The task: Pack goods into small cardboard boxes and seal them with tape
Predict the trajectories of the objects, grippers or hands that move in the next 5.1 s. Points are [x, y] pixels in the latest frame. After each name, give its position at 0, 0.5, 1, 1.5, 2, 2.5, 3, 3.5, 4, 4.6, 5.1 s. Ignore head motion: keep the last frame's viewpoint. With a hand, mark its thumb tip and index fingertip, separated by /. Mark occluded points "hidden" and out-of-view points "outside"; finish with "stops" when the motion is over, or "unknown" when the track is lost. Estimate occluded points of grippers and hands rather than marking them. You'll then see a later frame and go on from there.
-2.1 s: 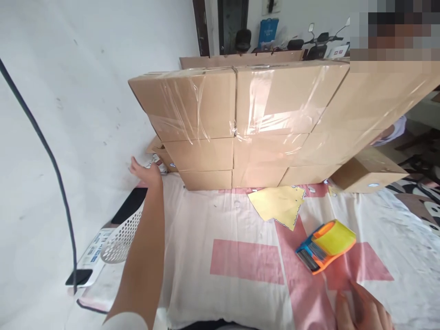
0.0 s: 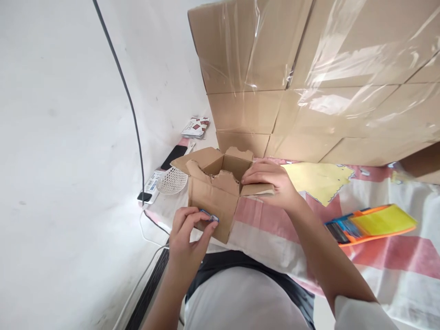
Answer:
small cardboard box with tabbed flaps: [217, 191] [213, 188] [209, 182] [218, 176] [228, 173] [223, 173] [221, 172] [216, 171] [210, 175] [216, 173] [237, 186]
small blue and white sticker: [214, 219] [222, 248] [259, 212] [282, 191] [297, 177] stops
small blue and white sticker: [204, 213] [202, 206] [211, 201] [219, 197] [227, 194] [215, 201] [210, 202] [207, 209] [282, 190] [289, 174] [295, 160]
left hand: [209, 220]/[208, 220] [212, 243]/[212, 240] [294, 182]/[291, 175] [298, 176]/[300, 180] [251, 233]/[257, 235] [215, 206]/[207, 199] [210, 206]/[206, 206] [201, 216]/[201, 219] [284, 186]/[281, 188] [295, 175]/[296, 179] [231, 254]/[230, 257]
right hand: [243, 193]/[245, 188] [241, 186]/[241, 183] [230, 196]/[219, 197] [236, 194]/[226, 194] [259, 177]/[242, 175] [240, 184]/[237, 178] [234, 188]/[231, 182] [232, 187]/[226, 182] [233, 197]/[217, 191] [234, 198]/[223, 196] [226, 216]/[222, 206]

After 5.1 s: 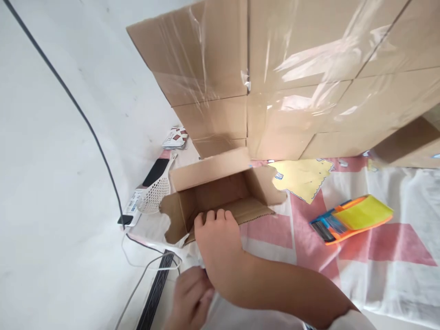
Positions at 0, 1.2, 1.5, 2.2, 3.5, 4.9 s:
small cardboard box with tabbed flaps: [217, 197] [233, 194] [231, 199] [231, 198] [233, 187] [234, 194]
white Super Meal packet: [175, 138] [174, 131] [174, 129] [211, 167] [234, 181] hidden
right hand: [205, 232]/[202, 221] [284, 201]/[282, 195] [282, 198]/[280, 195] [282, 199]/[277, 197] [277, 204]/[272, 203] [266, 186]/[263, 169]

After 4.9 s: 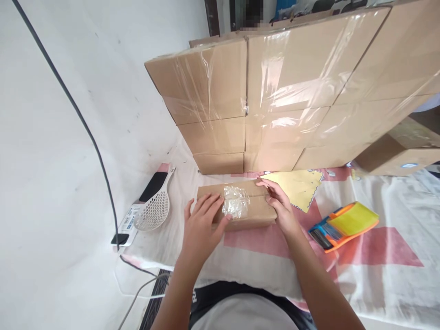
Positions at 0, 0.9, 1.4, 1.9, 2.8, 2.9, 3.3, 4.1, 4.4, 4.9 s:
orange tape dispenser with yellow roll: [344, 226] [344, 226] [329, 216] [310, 206] [312, 220] [312, 220] [305, 218] [319, 216] [317, 217] [316, 219]
left hand: [224, 213]/[224, 200] [233, 219]/[230, 201] [309, 251]/[304, 229] [309, 226]/[308, 227] [308, 250]/[297, 247] [307, 251]/[296, 249] [308, 255]/[301, 257] [308, 248]/[296, 245] [311, 252]/[299, 258] [306, 254]/[300, 256]
right hand: [266, 196]/[262, 181] [369, 224]/[375, 222] [336, 206]/[323, 202] [329, 202]/[309, 201] [337, 198]/[317, 204] [329, 198]/[315, 202] [304, 213]/[301, 210] [345, 206]/[325, 213] [343, 203]/[326, 215] unknown

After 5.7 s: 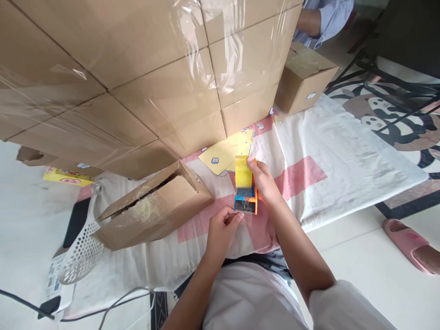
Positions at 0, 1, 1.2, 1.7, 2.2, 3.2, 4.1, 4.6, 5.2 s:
small cardboard box with tabbed flaps: [153, 208] [153, 208] [153, 208] [153, 208] [152, 210] [153, 208] [160, 207] [161, 219] outside
orange tape dispenser with yellow roll: [245, 184] [264, 166] stops
strip of clear tape: [243, 210] [223, 208] [217, 215] [158, 232] [135, 204] [142, 197] [148, 197] [156, 211] hidden
left hand: [242, 213]/[239, 220] [217, 203]/[216, 207] [210, 211]/[210, 213] [136, 240]/[135, 233] [124, 215]/[129, 204] [125, 214]/[128, 203] [126, 216]/[128, 205] [118, 220]/[122, 207] [176, 231]/[176, 219]
right hand: [247, 155]/[245, 168] [265, 153]/[273, 156] [244, 180]/[256, 175] [173, 222]/[174, 233] [137, 194]/[150, 202] [155, 193]/[154, 155] [153, 208]/[157, 173] [197, 250]/[184, 195] [373, 159]/outside

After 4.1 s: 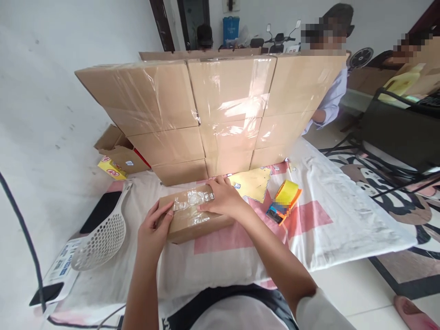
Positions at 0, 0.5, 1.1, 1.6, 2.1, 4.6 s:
small cardboard box with tabbed flaps: [196, 212] [196, 222] [394, 150] [330, 159] [311, 138] hidden
yellow snack carton: [112, 169] [112, 169] [112, 169] [112, 169] [112, 169] [104, 161]
strip of clear tape: [192, 200] [198, 212] hidden hidden hidden hidden
left hand: [172, 211]/[171, 203] [167, 212]/[166, 204] [200, 239]/[199, 229] [203, 239]/[205, 229] [203, 239]/[205, 229] [118, 164]/[100, 161]
right hand: [199, 208]/[204, 183] [227, 255]/[224, 204] [363, 200]/outside [328, 171]/[361, 165] [299, 152]/[324, 139] unknown

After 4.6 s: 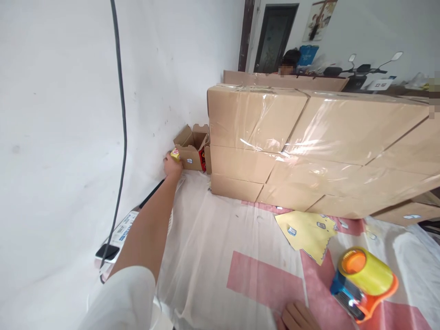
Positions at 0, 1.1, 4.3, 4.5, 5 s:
small cardboard box with tabbed flaps: [192, 149] [186, 140] [253, 248] [264, 255] [265, 257]
yellow snack carton: [175, 155] [264, 246] [264, 246] [264, 246] hidden
left hand: [182, 160]/[171, 153] [171, 135]/[173, 133] [216, 210]/[214, 190] [203, 278]/[226, 224] [228, 237]/[225, 224]

